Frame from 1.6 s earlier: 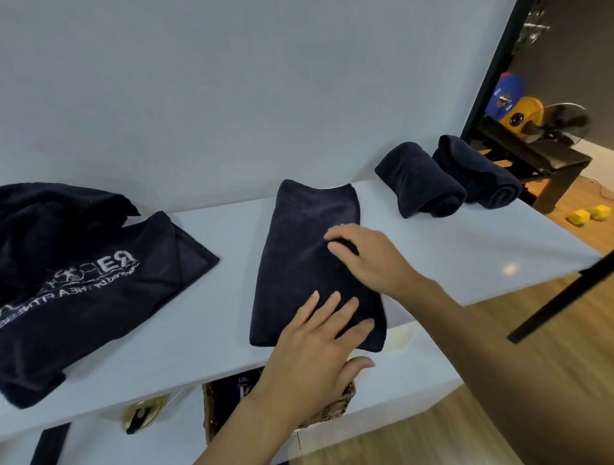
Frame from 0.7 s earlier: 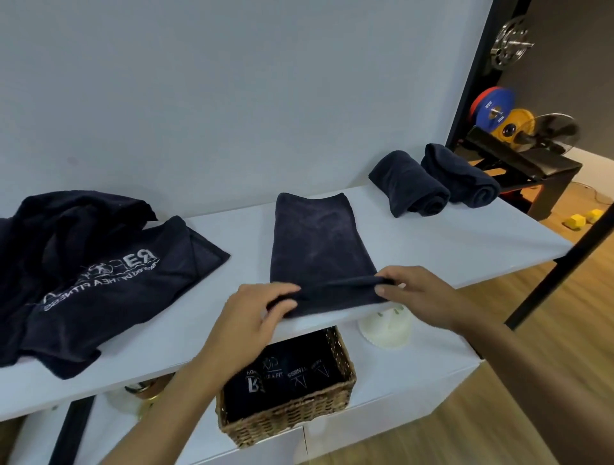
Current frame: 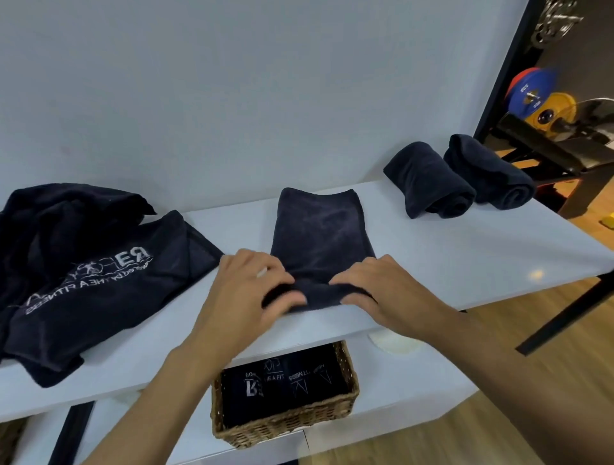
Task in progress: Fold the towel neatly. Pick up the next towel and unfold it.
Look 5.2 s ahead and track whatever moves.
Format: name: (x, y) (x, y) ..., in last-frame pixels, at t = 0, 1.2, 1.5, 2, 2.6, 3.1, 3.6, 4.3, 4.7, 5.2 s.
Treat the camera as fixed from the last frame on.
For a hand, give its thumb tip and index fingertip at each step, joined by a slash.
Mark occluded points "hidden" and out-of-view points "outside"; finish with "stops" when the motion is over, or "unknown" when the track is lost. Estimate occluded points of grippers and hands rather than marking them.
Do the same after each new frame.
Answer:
dark navy towel: (321, 251) (302, 251) (299, 259) (298, 255) (304, 252) (306, 234) (322, 212) (402, 171) (403, 171) (399, 183)
left hand: (301, 295)/(290, 282) (303, 286)/(302, 262) (294, 273)/(300, 271) (292, 268)/(297, 257) (296, 252)/(296, 251) (306, 252)/(295, 222) (308, 212)/(289, 188) (403, 195)/(390, 172) (397, 188)/(392, 174) (290, 214)/(300, 206)
right hand: (339, 292)/(328, 280) (317, 286)/(312, 264) (313, 284)/(308, 275) (315, 291)/(317, 260) (313, 236)/(316, 238) (304, 229)/(308, 220) (320, 224)/(333, 211) (401, 171)/(416, 166) (402, 172)/(417, 161) (297, 198)/(286, 179)

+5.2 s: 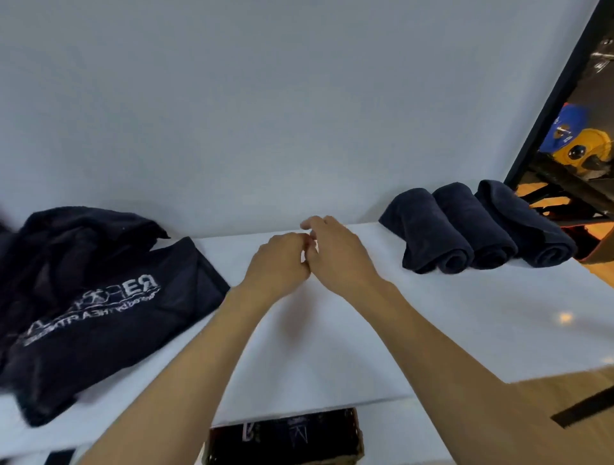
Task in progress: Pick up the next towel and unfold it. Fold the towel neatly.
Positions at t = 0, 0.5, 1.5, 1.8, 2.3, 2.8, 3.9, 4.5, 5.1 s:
dark navy towel with white logo: (106, 321) (130, 309) (241, 275) (263, 264) (267, 248) (270, 108) (247, 279) (278, 269) (267, 280)
left hand: (304, 257)/(315, 249) (165, 324)/(155, 325) (224, 67)/(232, 94) (161, 156)/(168, 162) (97, 111)/(126, 108) outside (93, 207)/(128, 208) (198, 203)/(197, 197) (190, 329)/(195, 319)
right hand: (313, 241)/(303, 220) (174, 295)/(179, 283) (220, 138)/(229, 60) (268, 94)/(279, 101) (368, 102)/(372, 115) outside (392, 155)/(384, 165) (347, 189)/(348, 181) (330, 319)/(327, 307)

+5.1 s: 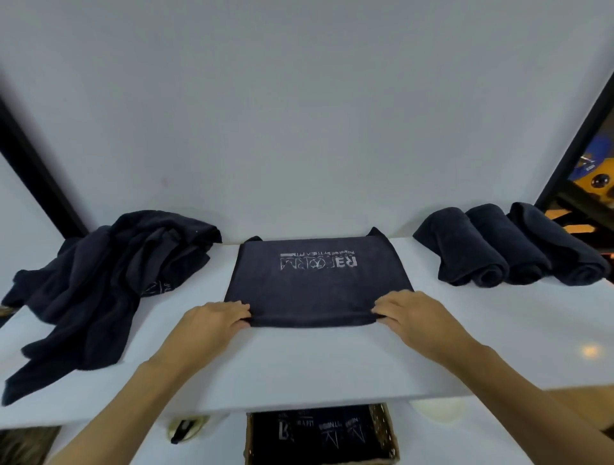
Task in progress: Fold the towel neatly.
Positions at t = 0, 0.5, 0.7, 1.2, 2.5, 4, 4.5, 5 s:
dark navy towel with white logo: (317, 283) (331, 339) (328, 334) (324, 325) (316, 313) (325, 340) (327, 331) (325, 326)
left hand: (252, 321)/(251, 314) (262, 333)/(255, 329) (253, 285)/(239, 269) (247, 242)/(242, 247) (226, 384)/(230, 377) (245, 275)/(243, 263) (245, 273)/(247, 263) (242, 241)/(239, 243)
right hand: (376, 321)/(370, 311) (395, 306)/(390, 309) (397, 268)/(399, 254) (385, 224)/(386, 235) (433, 388)/(407, 365) (365, 249)/(367, 245) (369, 238)/(360, 239) (370, 226)/(361, 229)

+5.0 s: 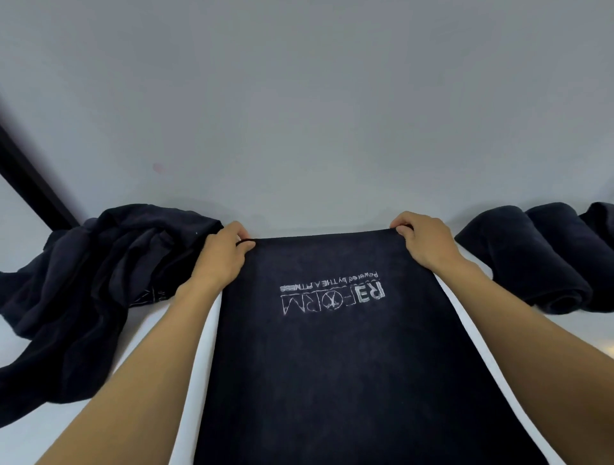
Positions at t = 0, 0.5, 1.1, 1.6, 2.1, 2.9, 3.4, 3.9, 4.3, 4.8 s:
dark navy towel with white logo: (345, 345) (343, 346) (344, 212) (380, 370) (360, 314) (347, 312) (353, 324) (358, 370) (345, 392) (349, 365)
left hand: (250, 240)/(247, 243) (256, 252)/(246, 252) (218, 78)/(214, 72) (215, 440)/(210, 445) (262, 262)/(262, 263) (299, 299)/(285, 268) (252, 260)/(250, 236) (352, 373)/(344, 326) outside (311, 393)/(312, 407)
right hand: (403, 226)/(392, 228) (384, 249)/(395, 236) (497, 57)/(487, 51) (571, 421)/(567, 429) (471, 257)/(459, 248) (394, 282)/(396, 260) (432, 331)/(429, 317) (416, 395)/(406, 408) (437, 464)/(408, 461) (419, 409)/(443, 449)

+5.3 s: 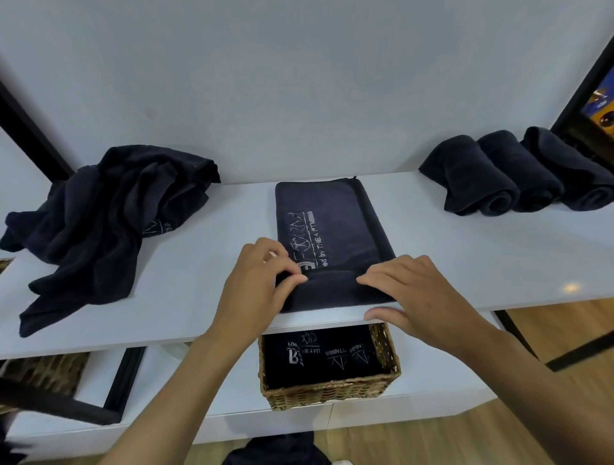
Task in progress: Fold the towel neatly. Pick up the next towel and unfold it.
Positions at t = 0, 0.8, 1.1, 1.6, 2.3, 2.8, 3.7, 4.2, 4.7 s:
dark navy towel with white logo: (328, 245) (337, 226) (335, 219) (343, 220) (339, 201) (339, 177) (428, 156) (432, 157) (454, 153)
left hand: (306, 275)/(299, 276) (304, 245)/(297, 247) (308, 255)/(306, 240) (302, 237)/(300, 236) (309, 214)/(291, 229) (322, 216)/(306, 203) (410, 176)/(395, 160) (419, 174)/(418, 162) (196, 179)/(201, 166)
right hand: (367, 310)/(363, 284) (362, 256)/(354, 241) (353, 253)/(348, 233) (351, 228)/(345, 228) (336, 218)/(336, 208) (331, 193)/(327, 183) (407, 169)/(426, 178) (425, 161)/(431, 153) (218, 173)/(205, 157)

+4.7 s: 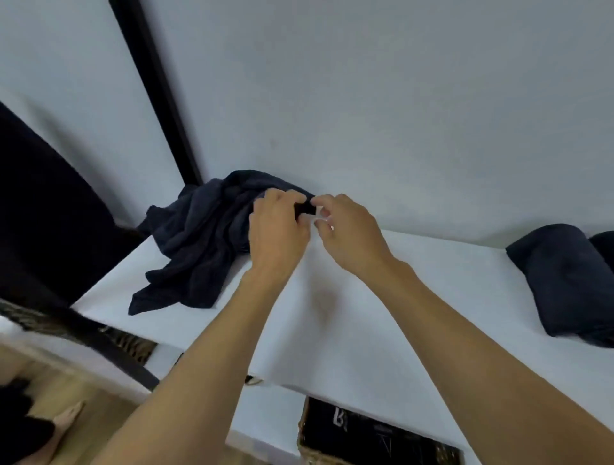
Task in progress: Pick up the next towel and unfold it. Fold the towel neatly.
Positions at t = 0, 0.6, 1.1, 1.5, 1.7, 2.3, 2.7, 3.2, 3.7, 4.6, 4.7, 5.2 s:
dark navy towel with white logo: (248, 206) (269, 197) (398, 146) (472, 224) (483, 212) (519, 207) (515, 222) (518, 21) outside (392, 289) (391, 290) (388, 304)
left hand: (297, 216)/(305, 204) (233, 106)/(243, 112) outside (448, 29)/(432, 52) outside outside (384, 105)/(383, 116) outside unknown
right hand: (319, 217)/(311, 198) (258, 109)/(252, 114) outside (596, 27)/(585, 15) (503, 34)/outside outside outside outside unknown

